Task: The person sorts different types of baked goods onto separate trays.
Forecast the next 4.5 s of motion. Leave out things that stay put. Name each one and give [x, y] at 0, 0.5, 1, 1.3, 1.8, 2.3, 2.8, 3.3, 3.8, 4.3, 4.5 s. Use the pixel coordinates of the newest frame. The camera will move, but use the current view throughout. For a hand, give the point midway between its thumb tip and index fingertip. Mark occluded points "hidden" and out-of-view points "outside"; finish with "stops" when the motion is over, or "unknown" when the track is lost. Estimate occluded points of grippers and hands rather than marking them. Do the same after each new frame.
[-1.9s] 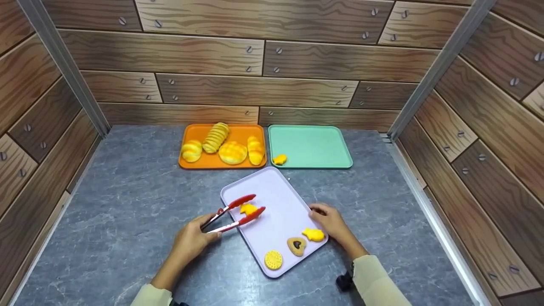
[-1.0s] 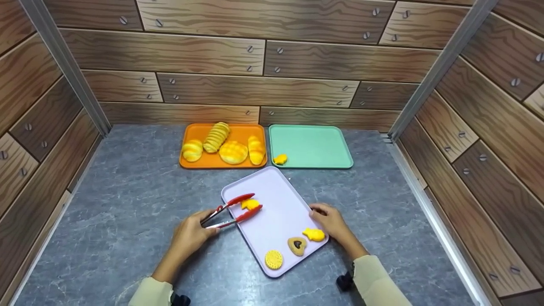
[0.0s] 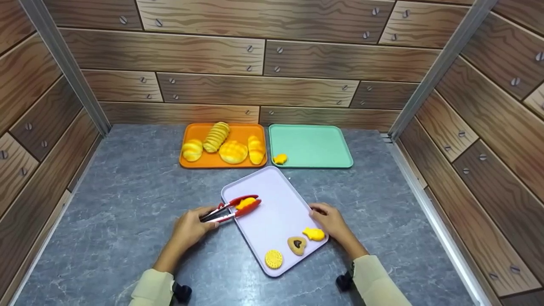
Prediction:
red-tipped tongs: [231, 210] [232, 210] [243, 197] [255, 187] [275, 169] [288, 161] [293, 161] [289, 163] [289, 187] [285, 215] [286, 224]
yellow fish-shaped biscuit: [246, 203] [248, 203] [257, 192] [269, 180] [286, 163] [298, 156] [301, 160] stops
left hand: [227, 217] [229, 217] [239, 205] [252, 196] [272, 178] [287, 169] [290, 169] [286, 172] [283, 193] [279, 219] [279, 225]

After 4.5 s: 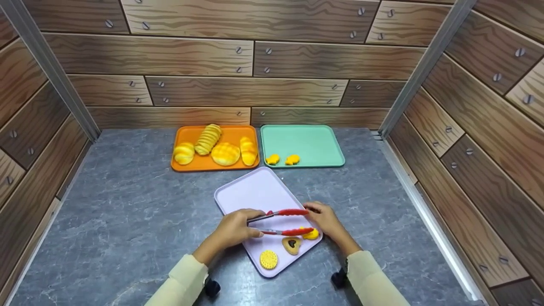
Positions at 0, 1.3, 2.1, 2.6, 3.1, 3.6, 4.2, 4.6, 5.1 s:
red-tipped tongs: [280, 224] [276, 222] [253, 216] [253, 217] [256, 204] [262, 179] [265, 154] [266, 152] [264, 157]
yellow fish-shaped biscuit: [311, 235] [299, 224] [279, 212] [279, 212] [281, 198] [282, 170] [278, 145] stops
left hand: [273, 226] [269, 223] [248, 220] [248, 220] [250, 210] [257, 187] [264, 166] [266, 164] [262, 169]

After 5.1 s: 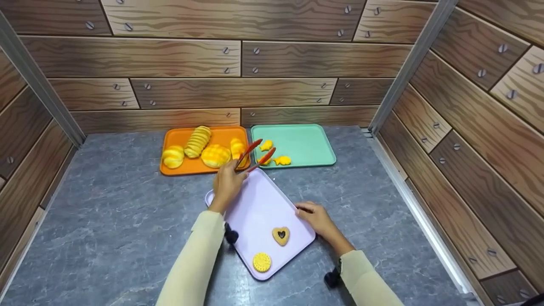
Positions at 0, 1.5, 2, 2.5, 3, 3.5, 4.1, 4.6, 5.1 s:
red-tipped tongs: [255, 158] [258, 240] [253, 232] [253, 228] [253, 215] [262, 181] [271, 159] stops
heart-shaped cookie: [281, 235] [281, 235] [278, 225] [278, 220] [276, 203] [279, 168] [284, 150] stops
left hand: [253, 171] [252, 244] [247, 237] [247, 235] [248, 222] [258, 192] [270, 171] stops

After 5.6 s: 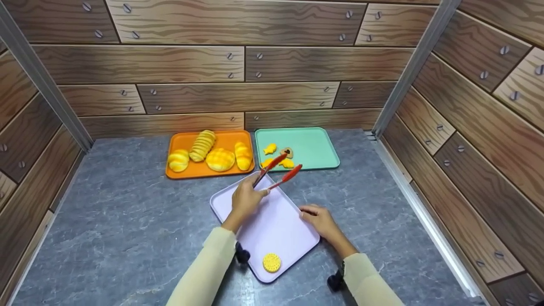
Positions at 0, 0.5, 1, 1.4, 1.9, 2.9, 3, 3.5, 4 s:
red-tipped tongs: [275, 174] [274, 202] [260, 229] [251, 249] [243, 262] [236, 240] [236, 240] [242, 232] [258, 214]
round yellow biscuit: [272, 263] [272, 263] [272, 263] [272, 263] [272, 263] [258, 235] [258, 234] [265, 225] [279, 207]
left hand: [273, 185] [267, 211] [252, 235] [245, 252] [238, 263] [229, 246] [229, 245] [236, 237] [253, 220]

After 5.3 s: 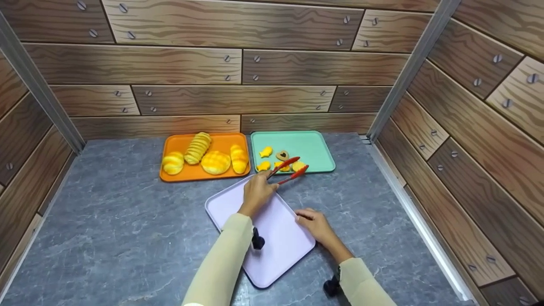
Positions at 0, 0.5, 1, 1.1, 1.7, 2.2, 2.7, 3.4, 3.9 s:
red-tipped tongs: [286, 172] [290, 168] [287, 170] [283, 172] [239, 191] [183, 208] [170, 214] stops
left hand: [283, 181] [287, 178] [283, 180] [279, 182] [237, 205] [187, 222] [175, 229] stops

